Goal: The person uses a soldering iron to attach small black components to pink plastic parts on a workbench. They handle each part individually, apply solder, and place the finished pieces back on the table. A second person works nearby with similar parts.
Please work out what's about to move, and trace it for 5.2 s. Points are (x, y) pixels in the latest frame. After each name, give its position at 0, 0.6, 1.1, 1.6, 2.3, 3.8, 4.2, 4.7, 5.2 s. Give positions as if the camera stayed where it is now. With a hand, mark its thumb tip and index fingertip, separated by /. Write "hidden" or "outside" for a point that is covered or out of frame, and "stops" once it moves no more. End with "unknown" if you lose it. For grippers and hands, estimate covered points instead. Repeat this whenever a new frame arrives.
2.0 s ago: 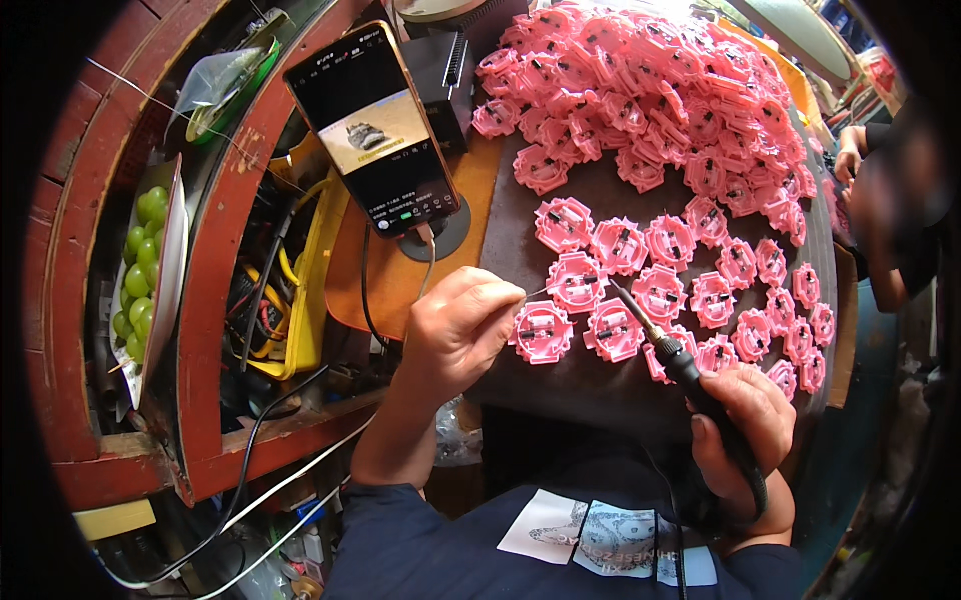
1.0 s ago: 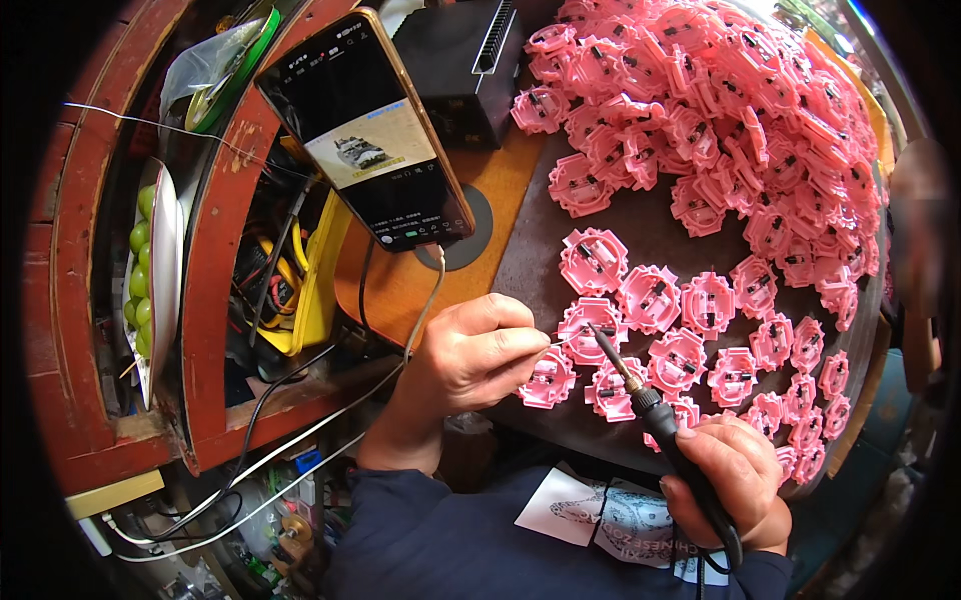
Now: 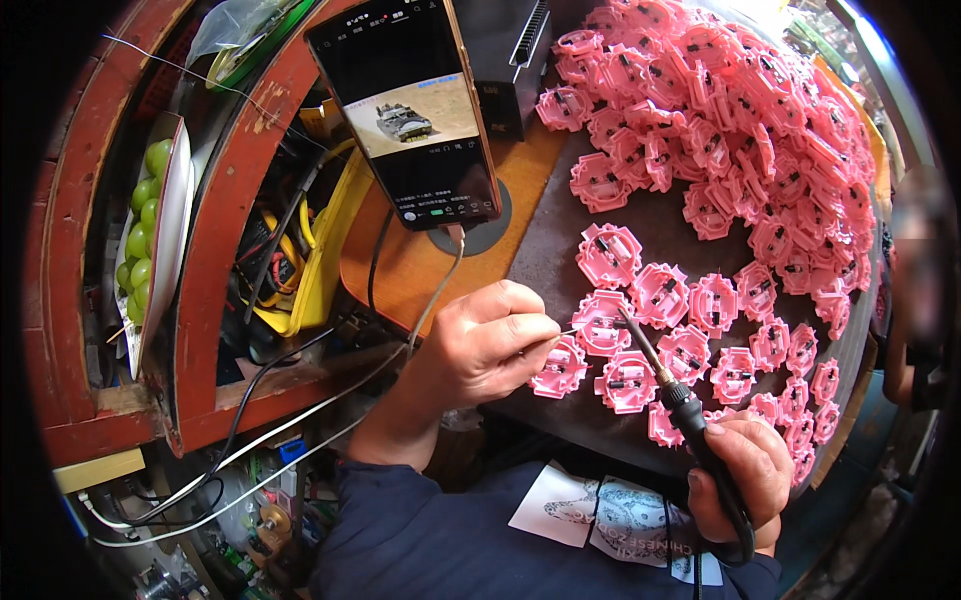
soldering iron: (685, 411) (668, 426) (663, 423) (708, 400) (710, 404) (715, 393) (720, 390) (706, 389) (702, 389)
thin solder wire: (569, 331) (576, 345) (579, 343) (593, 309) (640, 318) (657, 299) (643, 291) (641, 302) (638, 304)
left hand: (549, 339)/(556, 327) (556, 361)/(564, 344) (558, 360)/(565, 343) (570, 321)/(583, 307) (616, 336)/(635, 324) (633, 319)/(650, 305) (615, 311)/(634, 295) (612, 319)/(633, 306) (609, 322)/(630, 309)
right hand: (680, 470)/(705, 428) (671, 475)/(687, 439) (669, 473)/(684, 437) (706, 460)/(734, 425) (707, 457)/(731, 420) (709, 447)/(738, 409) (712, 444)/(743, 407) (701, 442)/(728, 406) (698, 445)/(723, 408)

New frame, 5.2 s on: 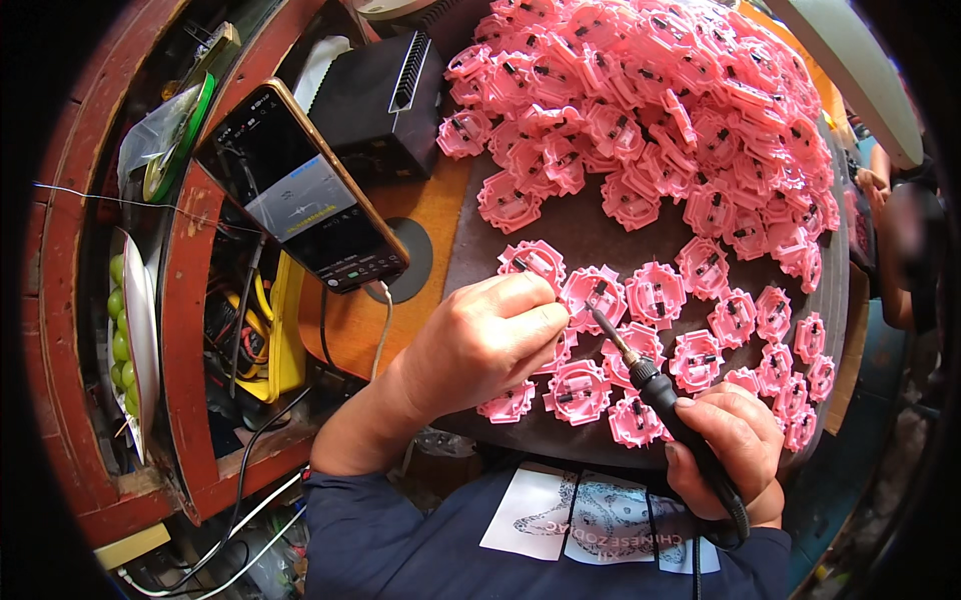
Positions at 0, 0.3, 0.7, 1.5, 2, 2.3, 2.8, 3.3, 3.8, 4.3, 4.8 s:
soldering iron: (655, 387) (655, 389) (667, 387) (642, 362) (630, 356) (628, 359) (632, 357) (620, 343) (614, 344) (617, 344) (630, 347)
thin solder wire: (575, 312) (579, 310) (569, 302) (535, 290) (538, 286) (538, 283) (519, 282) (520, 279) (522, 276) (525, 273) (518, 284)
left hand: (551, 336)/(565, 321) (555, 336)/(568, 319) (547, 327)/(554, 311) (517, 315)/(523, 298) (520, 309)/(526, 292) (520, 305)/(529, 289) (497, 304)/(499, 281) (501, 299)/(507, 285) (505, 300)/(509, 284) (511, 293)/(514, 279) (504, 308)/(507, 293)
right hand: (665, 442)/(679, 404) (664, 443)/(678, 405) (673, 441)/(691, 401) (657, 444)/(669, 385) (645, 435)/(654, 379) (643, 435)/(652, 378) (645, 438)/(654, 378) (647, 430)/(647, 368) (641, 431)/(637, 367) (644, 428)/(638, 367) (661, 432)/(654, 370)

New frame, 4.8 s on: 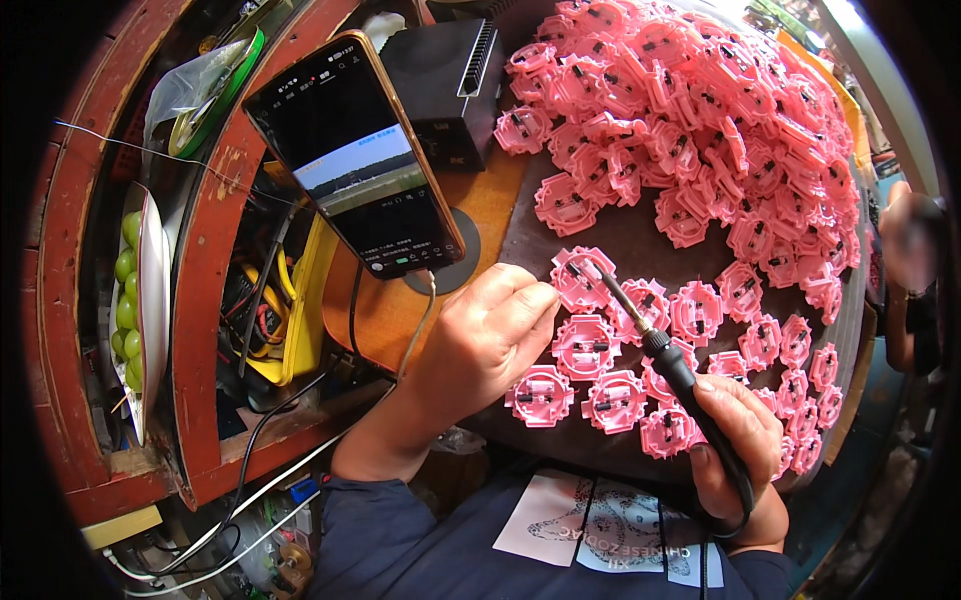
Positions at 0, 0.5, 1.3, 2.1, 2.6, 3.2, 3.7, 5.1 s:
soldering iron: (670, 360) (659, 355) (668, 372) (661, 374) (685, 361) (775, 407) (839, 463) (777, 568)
thin solder wire: (566, 288) (574, 277) (569, 299) (571, 292) (555, 297) (596, 458) (637, 501) (401, 408)
left hand: (548, 310)/(556, 296) (558, 300)/(564, 279) (551, 319)/(561, 303) (553, 311)/(565, 297) (537, 308)/(542, 298) (575, 459)/(584, 460) (608, 510)/(619, 509) (466, 368)/(464, 369)
right hand: (689, 445)/(694, 384) (678, 440)/(682, 379) (687, 448)/(692, 395) (683, 446)/(685, 395) (699, 449)/(712, 390) (743, 518)/(787, 465) (813, 536)/(845, 488) outside/(774, 584)

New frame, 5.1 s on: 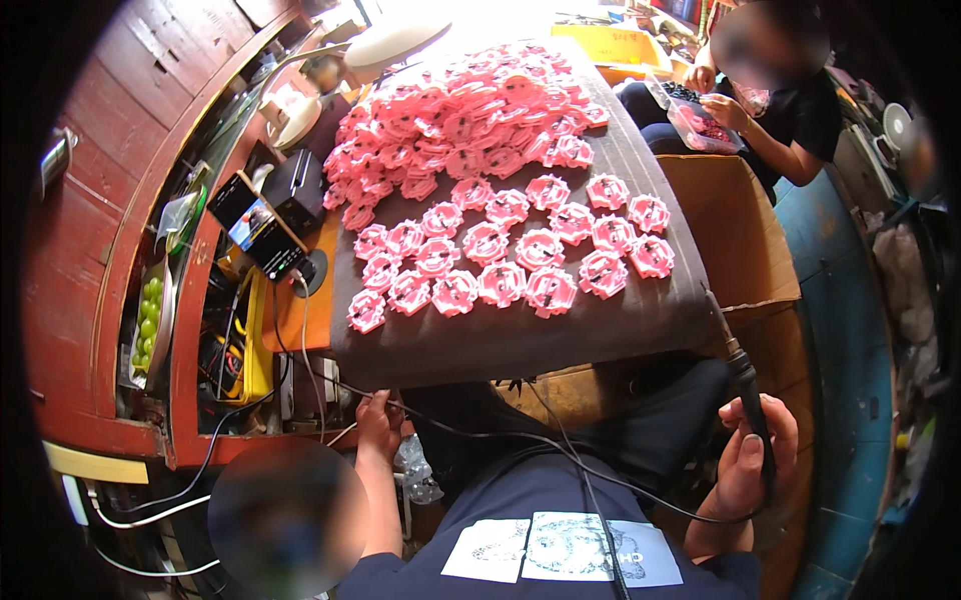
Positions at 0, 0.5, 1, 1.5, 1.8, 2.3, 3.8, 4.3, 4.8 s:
soldering iron: (743, 375) (739, 295) (706, 229) (715, 232) (709, 231) (725, 237) (737, 336) (731, 337) (728, 340)
thin solder wire: (345, 432) (376, 407) hidden hidden hidden hidden hidden hidden hidden
pink plastic part: (650, 256) (650, 256) (650, 256) (652, 263) (660, 261) (668, 271) stops
left hand: (384, 385)/(383, 386) (372, 410)/(353, 408) (649, 307)/(661, 277) (640, 315)/(656, 280) (652, 312)/(668, 274) (663, 302)/(675, 282) (656, 303)/(670, 286) (646, 302)/(667, 285) (645, 300)/(667, 285)
right hand: (751, 445)/(766, 396) (734, 362)/(740, 330) (661, 287)/(675, 264) (670, 293)/(681, 264) (669, 292)/(680, 267) (683, 297)/(699, 273) (758, 375)/(759, 352) (750, 376)/(751, 355) (742, 377)/(746, 357)

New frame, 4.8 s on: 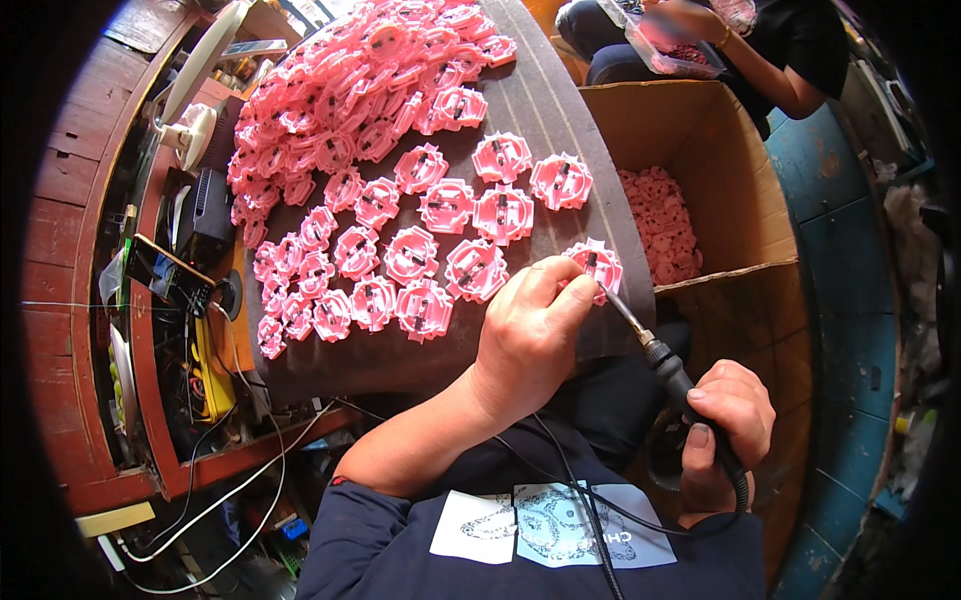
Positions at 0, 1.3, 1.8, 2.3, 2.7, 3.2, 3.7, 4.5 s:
soldering iron: (670, 371) (694, 229) (682, 216) (679, 210) (710, 205) (654, 237) (649, 242) (645, 226)
pink plastic part: (595, 270) (592, 269) (593, 269) (592, 270) (603, 241) stops
pink plastic part: (476, 270) (476, 270) (476, 270) (476, 270) (477, 269) (536, 288) (544, 283) (555, 274)
left hand: (566, 298)/(592, 283) (574, 304)/(595, 278) (578, 310)/(597, 272) (571, 301)/(587, 280) (512, 319)/(508, 290) (548, 331)/(552, 309) (552, 326)/(566, 298) (553, 307)/(564, 290)
right hand: (682, 424)/(692, 400) (609, 311)/(631, 287) (594, 308)/(624, 264) (592, 305)/(623, 260) (609, 274)/(650, 232) (578, 318)/(593, 295) (582, 317)/(582, 296) (575, 309)/(588, 285)

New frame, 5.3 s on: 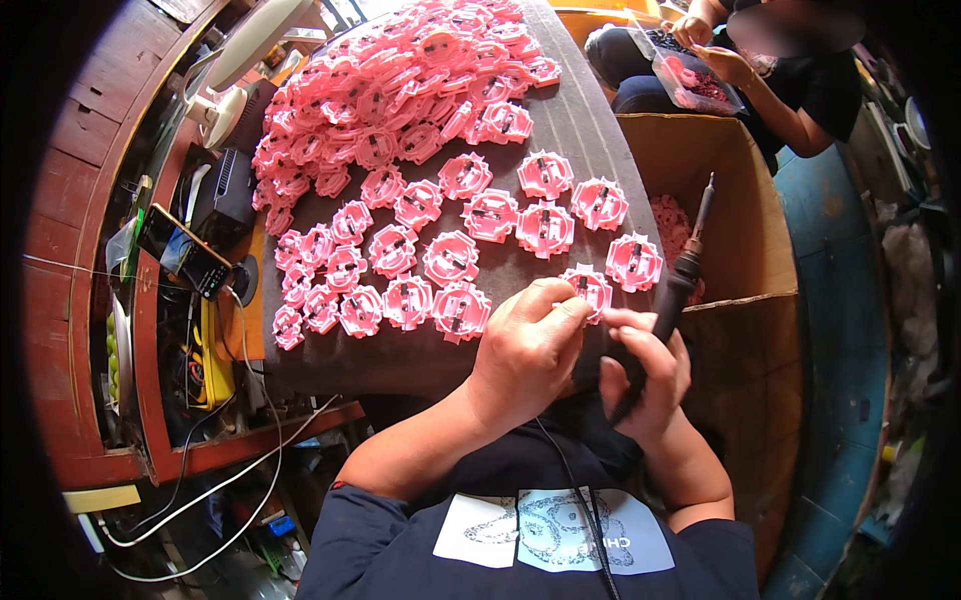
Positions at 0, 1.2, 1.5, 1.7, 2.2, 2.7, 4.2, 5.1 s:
soldering iron: (682, 279) (649, 385) (646, 392) (644, 394) (683, 353) (687, 280) (672, 244) (640, 260)
pink plastic part: (586, 292) (582, 292) (582, 292) (582, 292) (582, 292) (583, 293) (588, 286) (602, 269)
pink plastic part: (545, 228) (545, 228) (545, 228) (545, 228) (545, 228) (545, 228) (547, 227) (557, 294)
left hand: (576, 319)/(588, 303) (568, 322)/(584, 305) (567, 326)/(584, 306) (566, 329)/(583, 305) (570, 322)/(584, 307) (569, 323)/(585, 306) (546, 270)/(549, 236) (556, 344)/(571, 304)
right hand: (600, 355)/(624, 330) (654, 445)/(664, 420) (651, 439)/(655, 425) (650, 440)/(653, 425) (653, 419)/(679, 398) (606, 344)/(633, 326) (587, 319)/(619, 281) (569, 333)/(587, 313)

